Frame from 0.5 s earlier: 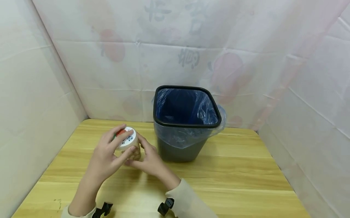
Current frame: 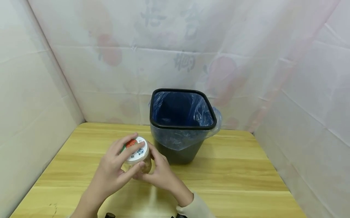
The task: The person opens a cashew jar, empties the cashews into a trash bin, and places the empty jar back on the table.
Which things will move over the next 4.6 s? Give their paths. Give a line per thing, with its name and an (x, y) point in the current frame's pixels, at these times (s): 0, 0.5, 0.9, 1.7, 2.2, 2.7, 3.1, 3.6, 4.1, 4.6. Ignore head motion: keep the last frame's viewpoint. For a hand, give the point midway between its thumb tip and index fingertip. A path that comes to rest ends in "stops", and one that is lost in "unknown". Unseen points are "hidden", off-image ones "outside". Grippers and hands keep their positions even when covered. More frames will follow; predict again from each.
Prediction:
clear plastic cashew jar: (141, 162) (156, 166) (168, 167) (182, 165) (186, 166) (187, 171) (186, 172) (187, 173) (184, 171) (181, 171)
round jar lid with printed label: (135, 149) (152, 154) (161, 156) (171, 156) (173, 158) (171, 167) (171, 167) (171, 167) (169, 163) (166, 163)
left hand: (148, 155) (165, 162) (174, 164) (185, 165) (184, 167) (186, 174) (185, 175) (186, 176) (186, 166) (183, 166)
right hand: (142, 158) (157, 163) (168, 165) (182, 164) (187, 165) (186, 171) (185, 172) (186, 172) (181, 169) (178, 169)

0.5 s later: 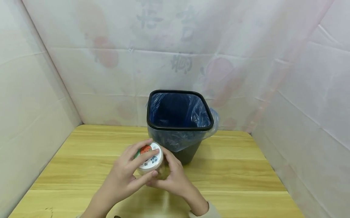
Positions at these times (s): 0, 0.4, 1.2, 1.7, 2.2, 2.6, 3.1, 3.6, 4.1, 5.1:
clear plastic cashew jar: (153, 168) (165, 169) (180, 167) (184, 167) (185, 172) (184, 174) (184, 174) (181, 172) (178, 172) (176, 170)
round jar lid with printed label: (149, 156) (158, 157) (168, 157) (170, 159) (169, 168) (168, 168) (168, 169) (166, 164) (163, 164) (162, 162)
left hand: (162, 163) (171, 166) (182, 167) (181, 168) (182, 175) (182, 176) (183, 177) (183, 167) (180, 167) (178, 161)
right hand: (155, 165) (165, 166) (179, 166) (184, 166) (183, 172) (182, 173) (183, 173) (179, 170) (176, 170) (174, 167)

